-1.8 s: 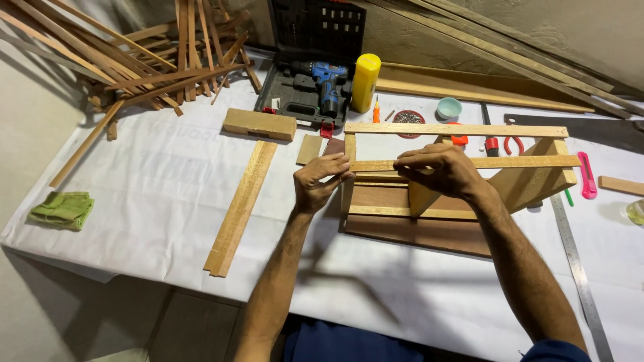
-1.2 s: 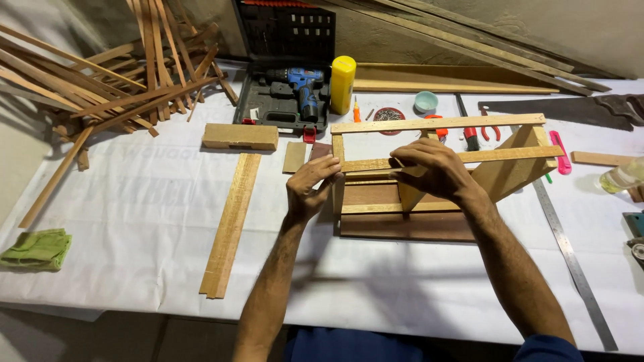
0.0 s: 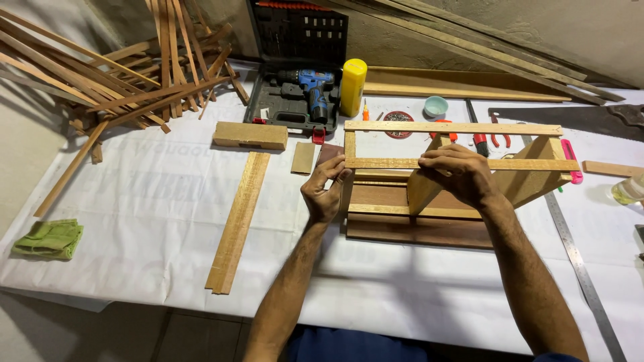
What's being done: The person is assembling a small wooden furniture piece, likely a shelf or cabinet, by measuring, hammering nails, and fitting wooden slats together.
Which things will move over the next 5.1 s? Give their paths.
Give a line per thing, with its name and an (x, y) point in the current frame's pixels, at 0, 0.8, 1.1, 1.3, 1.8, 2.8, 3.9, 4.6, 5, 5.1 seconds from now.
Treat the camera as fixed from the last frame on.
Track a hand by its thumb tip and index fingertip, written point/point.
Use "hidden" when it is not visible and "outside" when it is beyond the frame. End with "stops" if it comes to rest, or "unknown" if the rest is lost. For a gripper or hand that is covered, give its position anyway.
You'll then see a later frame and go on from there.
wooden shelf frame: (441, 177) (441, 177) (441, 177) (441, 177) (428, 172) (482, 174) (468, 177) stops
long light wooden slat: (461, 164) (460, 163) (490, 173) stops
left hand: (349, 171)/(345, 165) (368, 181)/(335, 150) (381, 202)/(357, 188) (421, 211)/(398, 185) (441, 190)/(418, 170) (487, 196)/(476, 171) (331, 149)/(330, 138) (355, 123)/(359, 113) stops
right hand: (424, 173)/(422, 163) (426, 185)/(432, 148) (445, 195)/(468, 174) (462, 194)/(482, 196) (513, 197)/(537, 183) (575, 223)/(577, 225) (336, 168)/(344, 157) (368, 132)/(378, 113) (375, 122)/(377, 119) (375, 124)/(376, 121)

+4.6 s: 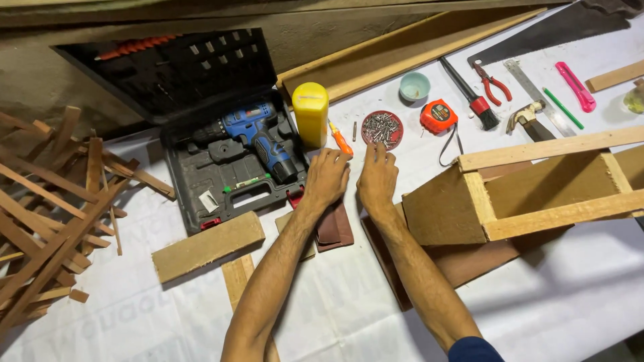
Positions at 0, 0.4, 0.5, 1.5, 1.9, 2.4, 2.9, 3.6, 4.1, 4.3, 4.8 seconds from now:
red dish of nails: (382, 130) (377, 135) (374, 136) (323, 262) (313, 289) (302, 295) (294, 296) (322, 301) stops
small metal nail: hidden hidden hidden hidden hidden hidden hidden (331, 317) (442, 317) (487, 299) (614, 273)
left hand: (349, 170)/(349, 156) (346, 165)/(348, 153) (346, 164)/(347, 152) (328, 296)/(319, 287) (323, 321)/(313, 317) (305, 318)/(294, 316) (297, 319)/(290, 315) (336, 322)/(329, 320) (441, 317)/(432, 310) (489, 303)/(482, 294) (620, 276)/(615, 267)
right hand: (367, 172)/(371, 144) (368, 154)/(369, 149) (369, 157)/(369, 153) (358, 290)/(349, 288) (346, 304)/(339, 305) (320, 312)/(314, 308) (301, 307)/(293, 305) (333, 314)/(328, 307) (448, 318)/(440, 307) (496, 301)/(489, 290) (620, 280)/(612, 272)

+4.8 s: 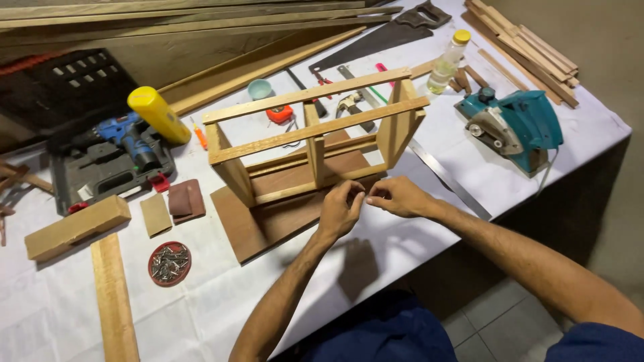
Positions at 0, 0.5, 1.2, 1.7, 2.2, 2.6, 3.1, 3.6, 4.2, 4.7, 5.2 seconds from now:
claw hammer: (353, 109) (353, 109) (353, 109) (353, 115) (361, 116) (389, 80) (402, 40) (339, 85) (220, 158) stops
small metal nail: (364, 195) hidden hidden hidden hidden hidden hidden (355, 108) (203, 194) stops
left hand: (362, 195)/(360, 189) (430, 174)/(427, 170) (405, 118)/(400, 118) (392, 116)/(387, 116) (393, 116)/(388, 115) (417, 96)/(413, 96) (447, 56)/(442, 52) (348, 106)/(342, 106) (200, 198)/(195, 195) stops
right hand: (368, 201)/(373, 198) (421, 151)/(421, 148) (378, 120)/(371, 116) (361, 124)/(361, 120) (365, 121)/(368, 115) (396, 79)/(395, 86) (414, 46)/(408, 43) (351, 110)/(346, 96) (242, 176)/(232, 161) (243, 180)/(234, 164) (240, 179)/(228, 163)

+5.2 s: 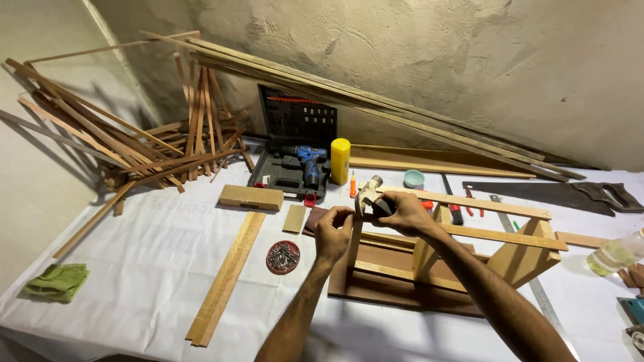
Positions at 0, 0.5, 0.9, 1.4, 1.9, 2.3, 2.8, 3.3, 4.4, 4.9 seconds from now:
long light wooden slat: (461, 231) (461, 231) (465, 234) (464, 237) (468, 236) (469, 258) (460, 254) (466, 237) stops
claw hammer: (374, 200) (376, 201) (378, 198) (381, 198) (386, 193) (380, 202) (381, 209) (381, 204) (379, 199) (375, 203)
right hand: (377, 222)/(376, 207) (378, 224)/(378, 209) (377, 220)/(379, 205) (380, 216)/(381, 205) (383, 208)/(381, 206) (380, 214)/(380, 214) (387, 233)/(384, 213) (388, 230)/(386, 211) (381, 215)/(385, 217) (381, 220)/(382, 221)

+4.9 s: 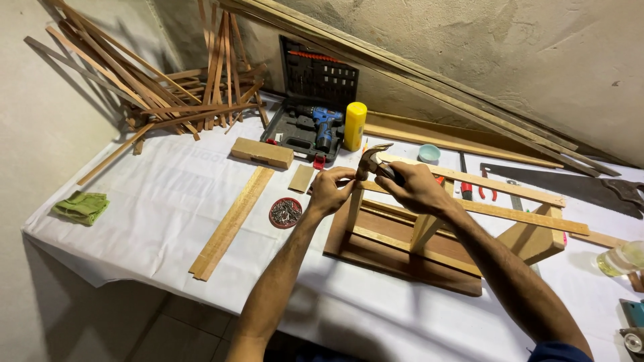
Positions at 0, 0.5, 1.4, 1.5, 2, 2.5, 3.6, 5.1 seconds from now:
left hand: (359, 181)/(361, 176) (358, 181)/(360, 176) (357, 186)/(356, 176) (358, 185)/(349, 170) (358, 188)/(344, 172) (357, 186)/(345, 172) (356, 186)/(344, 170) (396, 215)/(380, 210)
right hand: (382, 182)/(384, 184) (382, 179)/(383, 182) (382, 181)/(388, 186) (382, 180)/(389, 188) (385, 177)/(389, 183) (380, 183)/(387, 189) (376, 184)/(386, 190) (393, 172)/(395, 170)

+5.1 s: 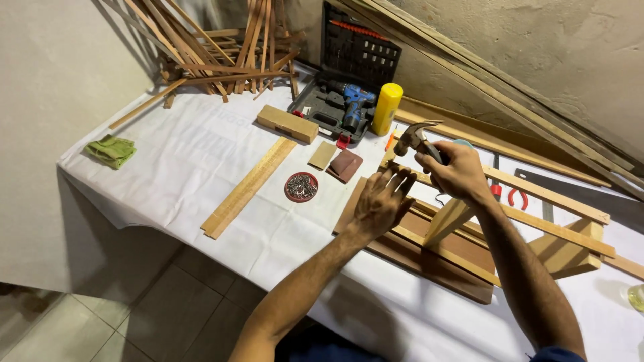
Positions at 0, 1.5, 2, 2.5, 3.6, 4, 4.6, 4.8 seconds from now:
long light wooden slat: (501, 208) (491, 200) (477, 193) (479, 195) (483, 197) (483, 193) (488, 206) (488, 206)
claw hammer: (419, 142) (500, 166) (604, 194) outside outside outside (448, 140) (423, 148)
left hand: (415, 202)/(400, 194) (475, 206)/(474, 190) (524, 223)/(531, 193) (595, 257)/(591, 239) (597, 259)/(594, 240) (583, 235)/(580, 208) (412, 150)/(410, 134) (363, 144)/(369, 136)
right hand: (420, 156)/(422, 155) (485, 185)/(496, 177) (578, 210)/(597, 208) (616, 247)/(629, 243) (622, 251)/(627, 245) outside (459, 117)/(460, 116) (415, 103)/(419, 109)

